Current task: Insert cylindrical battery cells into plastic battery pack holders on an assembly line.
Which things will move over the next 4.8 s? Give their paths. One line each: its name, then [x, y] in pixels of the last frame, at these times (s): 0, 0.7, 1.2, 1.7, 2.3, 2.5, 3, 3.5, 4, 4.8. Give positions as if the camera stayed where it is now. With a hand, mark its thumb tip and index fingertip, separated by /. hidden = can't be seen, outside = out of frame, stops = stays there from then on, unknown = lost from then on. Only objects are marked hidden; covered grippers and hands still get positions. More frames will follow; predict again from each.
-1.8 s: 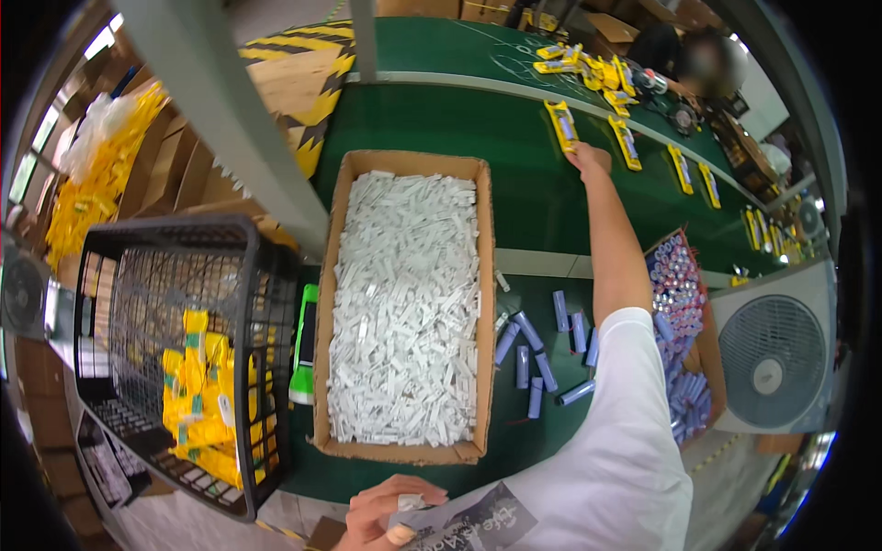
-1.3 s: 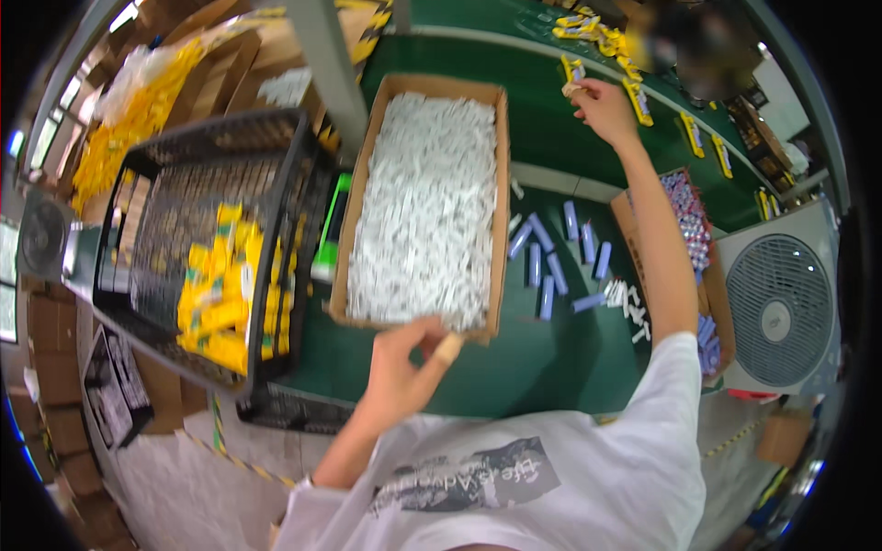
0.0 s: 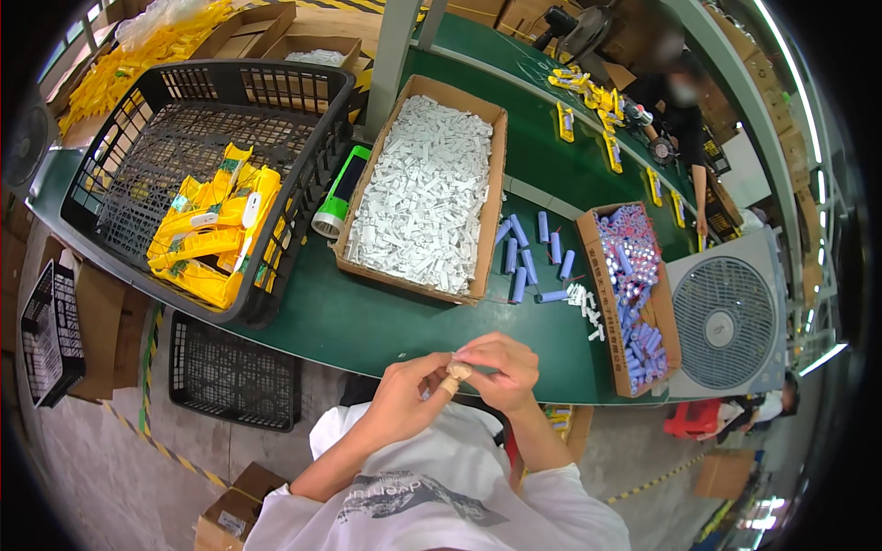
yellow plastic holder: hidden hidden [231, 173] [246, 84] [460, 333] [477, 336] [474, 339] [477, 345] [475, 349] [470, 355]
purple battery cell: [553, 296] [553, 296] [553, 296] [554, 296] [545, 326] [541, 346] [556, 346] [514, 341] [493, 343] [490, 352]
left hand: [454, 382]/[457, 362] [418, 349]/[416, 354] [249, 196]/[250, 176] [208, 120]/[200, 86] [401, 358]/[415, 355] [418, 346]/[431, 334] [494, 340]/[492, 326] [487, 348]/[490, 340] [472, 354]/[474, 349] [464, 362]/[468, 352]
right hand: [451, 364]/[460, 354] [438, 395]/[442, 387] [418, 396]/[417, 386] [545, 307]/[552, 293] [536, 336]/[545, 324] [530, 352]/[540, 342] [546, 348]/[559, 336] [506, 348]/[514, 324] [492, 357]/[488, 331] [477, 373]/[477, 343]

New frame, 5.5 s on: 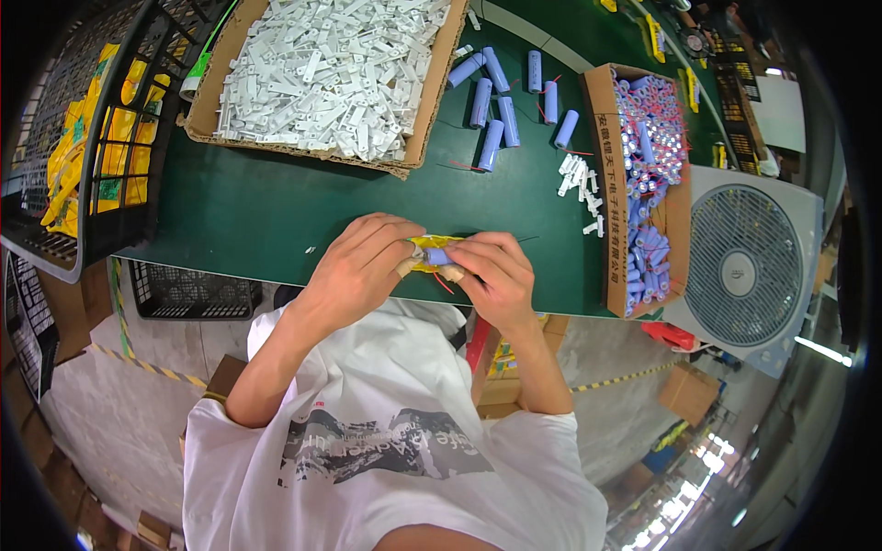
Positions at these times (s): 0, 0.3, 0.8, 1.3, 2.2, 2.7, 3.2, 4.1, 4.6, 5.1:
yellow plastic holder: [419, 252] [413, 248] [429, 252] [428, 254] [428, 254] [436, 257] [447, 263] outside outside outside
purple battery cell: [444, 256] [433, 256] [449, 255] [454, 258] [451, 258] [461, 258] [468, 267] outside outside outside
small white plastic clip: hidden hidden hidden [499, 285] [490, 261] [496, 258] [504, 266] hidden hidden hidden
left hand: [409, 261]/[407, 252] [401, 262]/[398, 253] [401, 269]/[401, 256] [415, 278]/[409, 258] [419, 278]/[417, 255] [417, 279]/[419, 261] [414, 286]/[425, 269] [295, 294]/[293, 284] [177, 320]/[161, 296] [89, 88]/[83, 79]
right hand: [448, 270]/[450, 251] [443, 274]/[443, 256] [536, 261]/[550, 244] [489, 314]/[496, 295] [502, 261]/[501, 249] [490, 260]/[499, 200] [499, 265]/[488, 241] outside outside [536, 59]/[518, 26]

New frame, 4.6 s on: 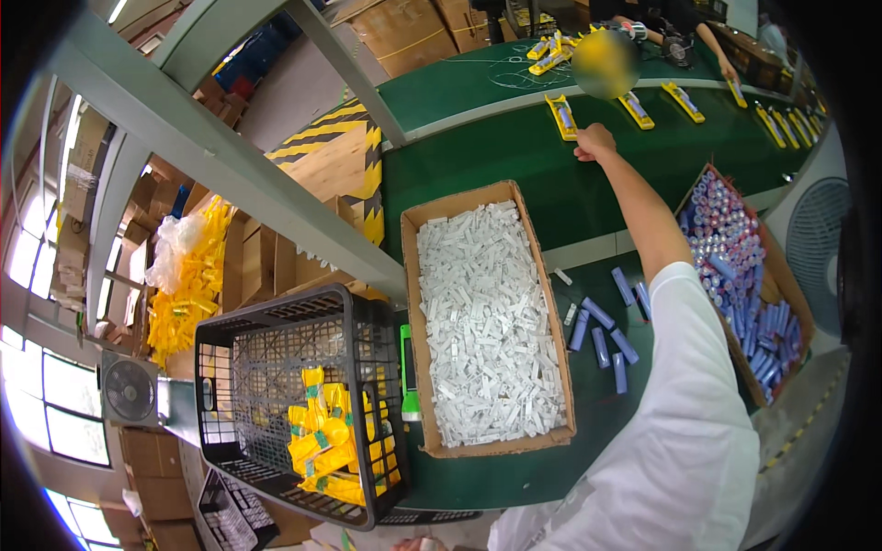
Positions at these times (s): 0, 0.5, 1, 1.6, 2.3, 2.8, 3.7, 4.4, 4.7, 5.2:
yellow plastic holder: [561, 116] [586, 119] stops
yellow plastic holder: hidden hidden [286, 335] [541, 487] [548, 458] [552, 452] [543, 449] [526, 451] [534, 451] [548, 451]
purple battery cell: [645, 299] [645, 299] [645, 299] [645, 299] [670, 372] [612, 435] [564, 440] [534, 435] [534, 435] [550, 445]
left hand: [436, 538]/[423, 527] [304, 398]/[290, 387] [303, 351]/[266, 322] [508, 477]/[499, 469] [579, 458]/[568, 440] [576, 449]/[568, 444] [557, 448]/[553, 443] [526, 445]/[521, 441] [528, 450]/[529, 445] [502, 420]/[500, 414]
right hand: [580, 135]/[582, 137] [615, 294]/[591, 274] [671, 414]/[667, 401] [658, 348]/[666, 329] [666, 376]/[664, 355] [619, 430]/[620, 418] [579, 446]/[573, 429] [550, 444]/[536, 430] [551, 444]/[542, 433] [550, 451]/[553, 444]

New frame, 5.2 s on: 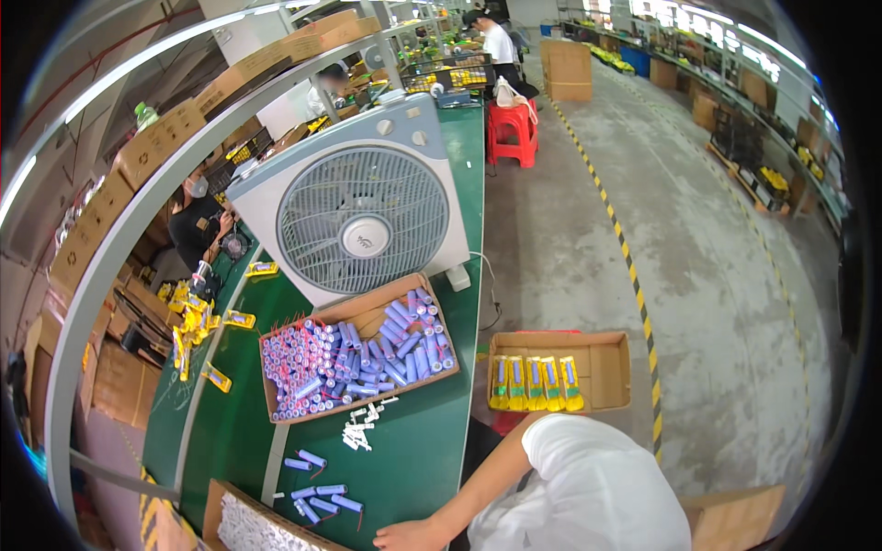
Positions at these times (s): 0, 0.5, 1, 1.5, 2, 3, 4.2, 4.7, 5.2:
purple battery cell: outside outside outside outside outside [405, 548] stops
small white plastic clip: hidden hidden hidden [373, 433] [391, 461] [405, 509] [402, 522] [400, 525] [399, 517]
right hand: outside [424, 550]/outside [415, 549]/[382, 548] [384, 435]/[373, 425] [401, 464]/[391, 457] [410, 512]/[402, 508] [412, 517]/[391, 520] [409, 520]/[395, 525] [401, 518]/[393, 515]

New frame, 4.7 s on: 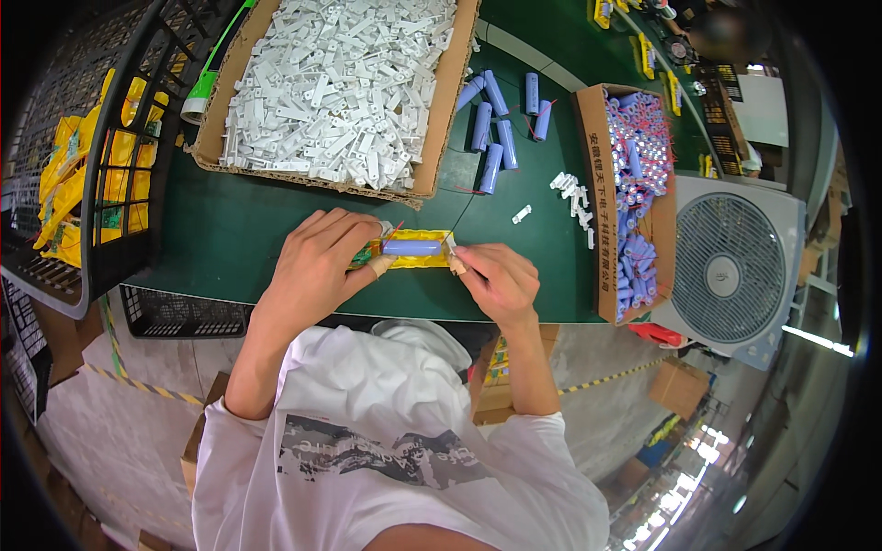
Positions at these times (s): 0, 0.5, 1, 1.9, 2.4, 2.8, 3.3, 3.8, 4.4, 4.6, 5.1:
yellow plastic holder: [393, 249] [392, 251] [402, 257] [418, 262] outside outside outside outside stops
purple battery cell: [412, 248] [411, 249] [421, 255] [433, 264] outside outside outside outside stops
left hand: [382, 262]/[375, 231] [383, 262]/[376, 231] [386, 271]/[385, 242] [399, 290]/[401, 268] [384, 300]/[392, 290] [307, 264]/[295, 244] [296, 253]/[281, 240] outside outside outside [91, 136]/[106, 93]
right hand: [455, 256]/[461, 247] [455, 242]/[458, 229] [456, 250]/[458, 241] [477, 264]/[469, 251] outside outside outside [455, 109]/[444, 91] [406, 144]/[435, 93] [405, 145]/[439, 99] [420, 150]/[445, 112]

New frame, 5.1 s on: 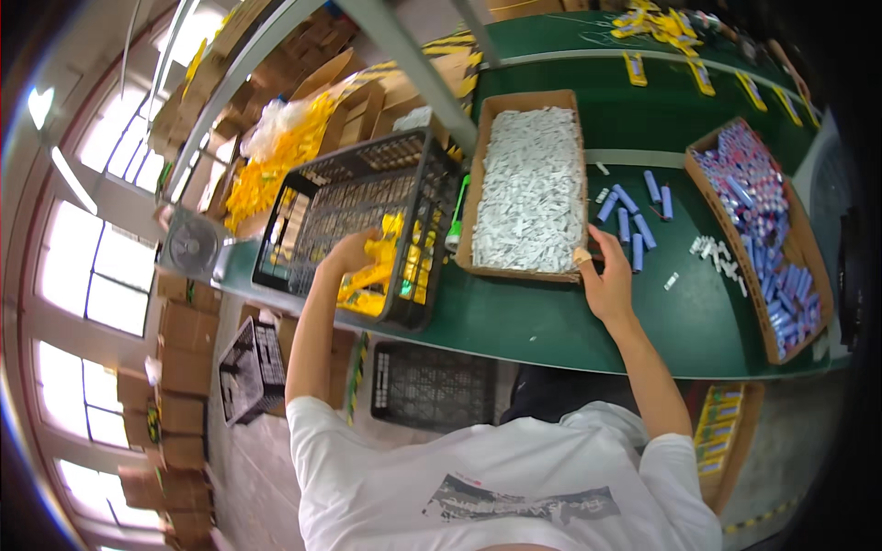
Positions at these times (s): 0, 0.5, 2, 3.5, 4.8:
yellow plastic holder: [378, 249] [342, 200] [550, 323] stops
purple battery cell: [637, 252] [637, 252] [637, 252] [637, 252] [596, 294]
small white plastic clip: [671, 281] hidden [606, 338] [608, 317] [593, 314]
left hand: [372, 257]/[378, 234] [313, 221]/[292, 200] [576, 340]/[569, 311] [569, 327]/[569, 321] [563, 322]/[557, 326]
right hand: [579, 254]/[588, 225] [648, 278]/[661, 255] [613, 342]/[613, 333] [609, 321]/[606, 301] [617, 312]/[617, 301]

